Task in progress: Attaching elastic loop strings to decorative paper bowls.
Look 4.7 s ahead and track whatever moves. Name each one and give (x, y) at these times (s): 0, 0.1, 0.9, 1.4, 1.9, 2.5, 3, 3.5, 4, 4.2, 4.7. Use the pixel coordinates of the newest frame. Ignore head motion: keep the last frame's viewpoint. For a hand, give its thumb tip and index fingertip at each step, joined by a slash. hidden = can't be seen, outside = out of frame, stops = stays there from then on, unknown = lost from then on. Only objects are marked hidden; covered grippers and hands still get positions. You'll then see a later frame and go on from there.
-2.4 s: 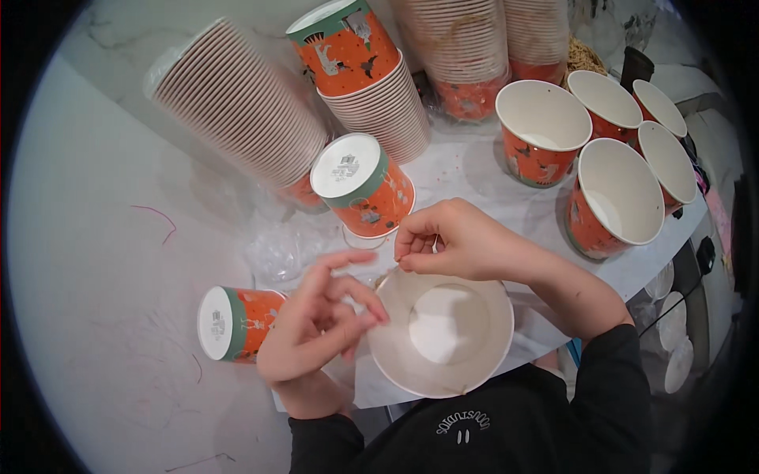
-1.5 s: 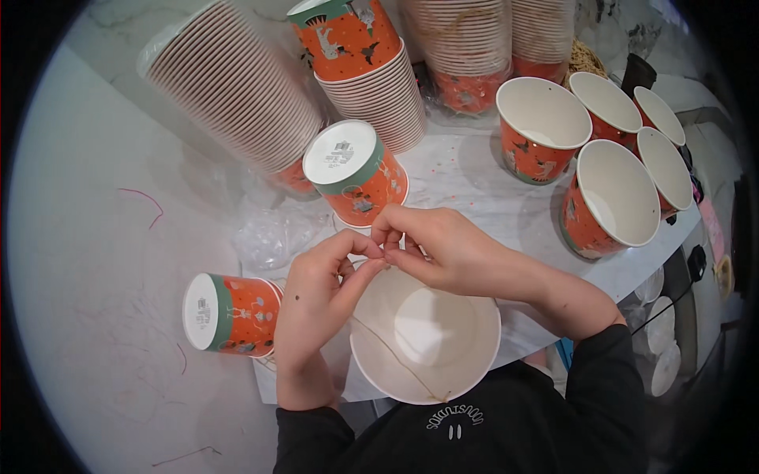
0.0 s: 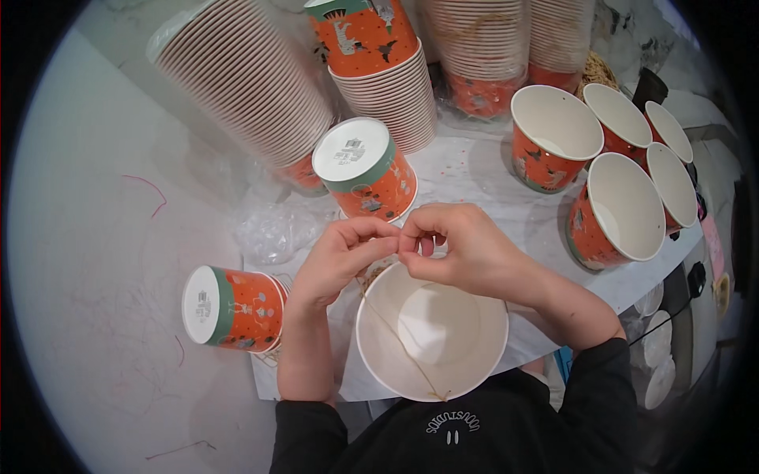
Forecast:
orange Halloween paper bucket: (433, 328) (433, 326) (426, 323) (426, 322) (425, 322) (427, 313) (424, 316) stops
tan elastic string: (397, 339) (398, 337) (391, 331) (388, 327) (386, 326) (389, 316) (388, 318) (394, 312) (391, 314) stops
left hand: (394, 240)/(402, 242) (398, 243)/(407, 247) (397, 238)/(397, 238) (393, 242)/(395, 243) (397, 241)/(398, 237) (399, 233)/(394, 226) (398, 233)/(394, 226) (398, 235)/(383, 225) (396, 246)/(386, 236) (397, 248)/(388, 236) (394, 246)/(384, 241)
right hand: (412, 259)/(416, 250) (414, 258)/(417, 248) (419, 257)/(422, 243) (412, 251)/(420, 244) (415, 247)/(415, 238) (413, 229)/(413, 226) (415, 234)/(412, 228) (413, 235)/(414, 235) (411, 234)/(406, 238) (409, 233)/(406, 238) (407, 246)/(407, 249)

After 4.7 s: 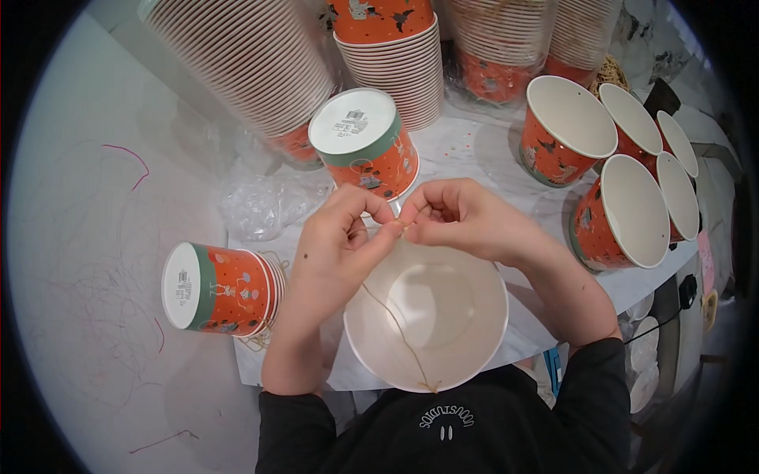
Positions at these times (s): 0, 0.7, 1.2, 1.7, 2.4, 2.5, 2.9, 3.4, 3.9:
orange Halloween paper bucket: (426, 312) (422, 315) (420, 323) (382, 309) (382, 151) (426, 109) (342, 90) (359, 149) (359, 149)
orange Halloween paper bucket: (569, 130) (569, 130) (569, 130) (569, 130) (569, 130) (569, 130) (569, 130) (569, 130) (467, 160)
tan elastic string: (387, 308) (381, 326) (343, 310) (312, 294) (313, 283) hidden hidden hidden hidden
left hand: (395, 230)/(384, 224) (381, 230)/(374, 201) (327, 255)/(292, 251) (288, 325)/(243, 335) (305, 301)/(291, 279) (319, 290)/(307, 273) (301, 197)/(286, 192) (346, 211)/(313, 169) (452, 262)/(458, 244)
right hand: (410, 231)/(409, 233) (406, 241)/(405, 227) (403, 253)/(401, 247) (416, 250)/(410, 225) (450, 169)/(479, 90) (471, 151)/(491, 92) (408, 96)/(403, 66) (474, 141)/(475, 93) (453, 198)/(445, 166)

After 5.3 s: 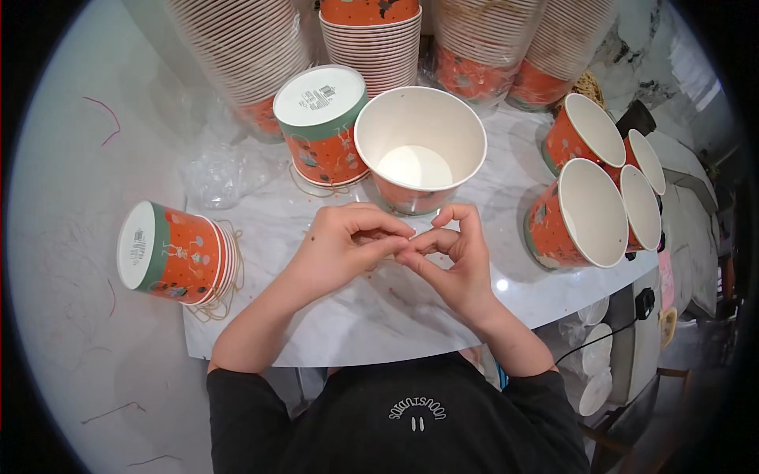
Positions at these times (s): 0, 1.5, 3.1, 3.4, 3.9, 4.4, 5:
orange Halloween paper bucket: (420, 149) (420, 149) (367, 207) (363, 206) (370, 206) (372, 206) (391, 305)
tan elastic string: (409, 242) (424, 244) (439, 235) (436, 236) (433, 223) (413, 205) (360, 190)
tangled bunch of tan strings: hidden (288, 214) hidden hidden hidden (282, 199) (282, 199)
left hand: (398, 246)/(406, 227) (286, 220)/(286, 198) (414, 231)/(420, 221) (408, 230)/(407, 225) (403, 209)/(404, 215) (400, 201)/(401, 188) (384, 224)/(376, 188)
right hand: (404, 255)/(433, 224) (535, 209)/(538, 207) (428, 238)/(436, 226) (426, 241)/(435, 228) (438, 229)/(436, 208) (428, 213)/(429, 204) (373, 198)/(370, 206)

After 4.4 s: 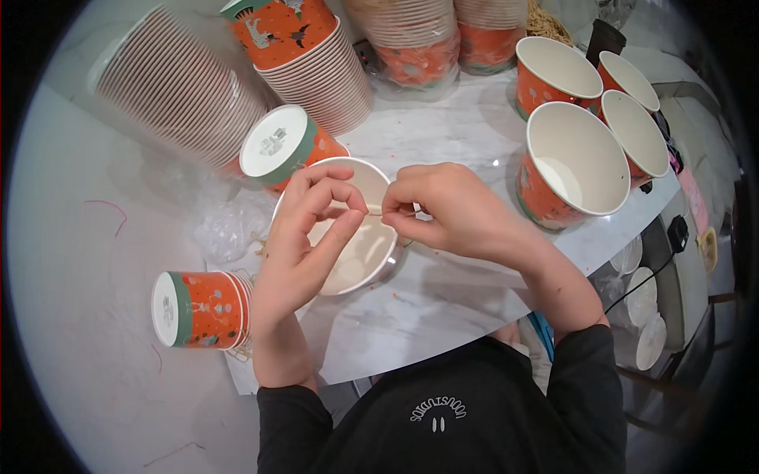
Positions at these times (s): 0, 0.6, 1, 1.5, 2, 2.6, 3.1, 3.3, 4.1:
orange Halloween paper bucket: (339, 226) (377, 313) (364, 315) (359, 293) (361, 317) (363, 321) (376, 317) (369, 319) (365, 327)
tan elastic string: (375, 213) (317, 217) (344, 225) (342, 211) (315, 246) (321, 262) (327, 265) (328, 262) (338, 250)
left hand: (357, 215)/(357, 202) (351, 240)/(336, 209) (342, 240)/(343, 232) (321, 219)/(325, 212) (267, 202)/(274, 201) (293, 286)/(298, 275) (242, 260)/(239, 257) (314, 281)/(310, 267) (324, 226)/(315, 186)
right hand: (393, 217)/(395, 207) (324, 223)/(326, 230) (320, 182)/(318, 192) (343, 222)/(347, 196) (341, 254)/(333, 228) (351, 261)/(346, 240) (352, 252)/(357, 242) (354, 254)/(360, 245) (335, 231)/(324, 230)

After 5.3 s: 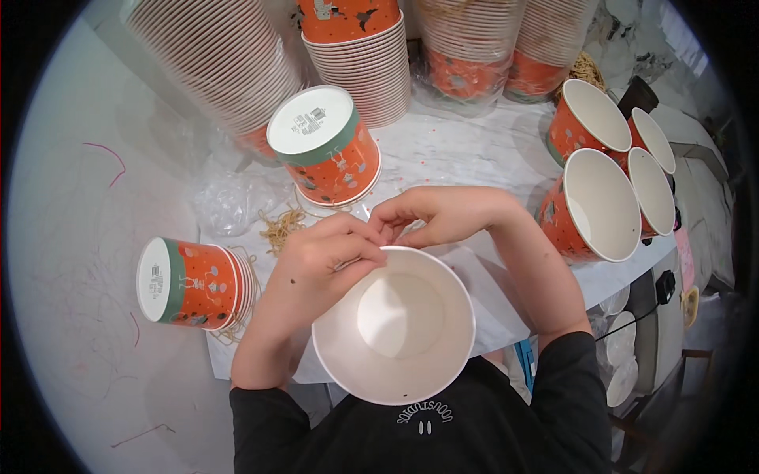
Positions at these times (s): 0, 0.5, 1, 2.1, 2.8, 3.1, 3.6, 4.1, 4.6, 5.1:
orange Halloween paper bucket: (394, 325) (377, 334) (381, 322) (387, 325) (388, 323) (390, 323) (389, 326) (386, 319) stops
tan elastic string: hidden (383, 255) (379, 244) (370, 223) (370, 228) (374, 230) (378, 232) (377, 238) (367, 241) (360, 231)
left hand: (376, 262)/(377, 252) (351, 249)/(348, 239) (366, 228)/(364, 202) (361, 231)/(369, 236) (365, 238)/(369, 224) (380, 229)/(363, 168) (372, 229)/(370, 205) (360, 240)/(367, 229) (358, 241)/(353, 235) (350, 211)/(360, 225)
right hand: (395, 252)/(375, 247) (374, 250)/(372, 239) (369, 225)/(368, 222) (391, 213)/(378, 204) (385, 219)/(383, 210) (389, 219)/(389, 211) (394, 228)/(393, 222) (381, 227)/(377, 225) (376, 235)/(382, 229) (372, 235)/(373, 222)

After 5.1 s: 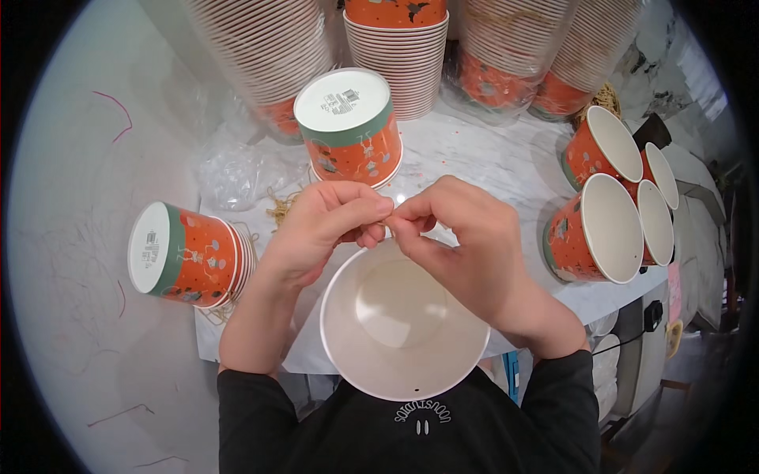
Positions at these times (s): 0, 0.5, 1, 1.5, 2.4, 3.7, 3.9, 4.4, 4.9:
orange Halloween paper bucket: (404, 318) (402, 305) (407, 303) (409, 309) (401, 311) (383, 356) (380, 353) (349, 298) (369, 299)
tan elastic string: (389, 222) (388, 214) (396, 208) (391, 212) (378, 216) (390, 210) (388, 167) (361, 147) (504, 211)
left hand: (381, 199)/(387, 215) (382, 214)/(383, 209) (379, 197)/(388, 195) (380, 199)/(389, 206) (367, 195)/(369, 177) (347, 237)/(343, 246) (309, 194)/(313, 191) (251, 168)/(260, 158) (375, 384)/(407, 360)
right hand: (403, 227)/(407, 214) (406, 214)/(400, 197) (414, 211)/(418, 202) (402, 213)/(411, 204) (401, 243)/(405, 231) (462, 131)/(435, 151) (492, 113)/(480, 126) (505, 111)/(469, 110) (660, 223)/(639, 186)

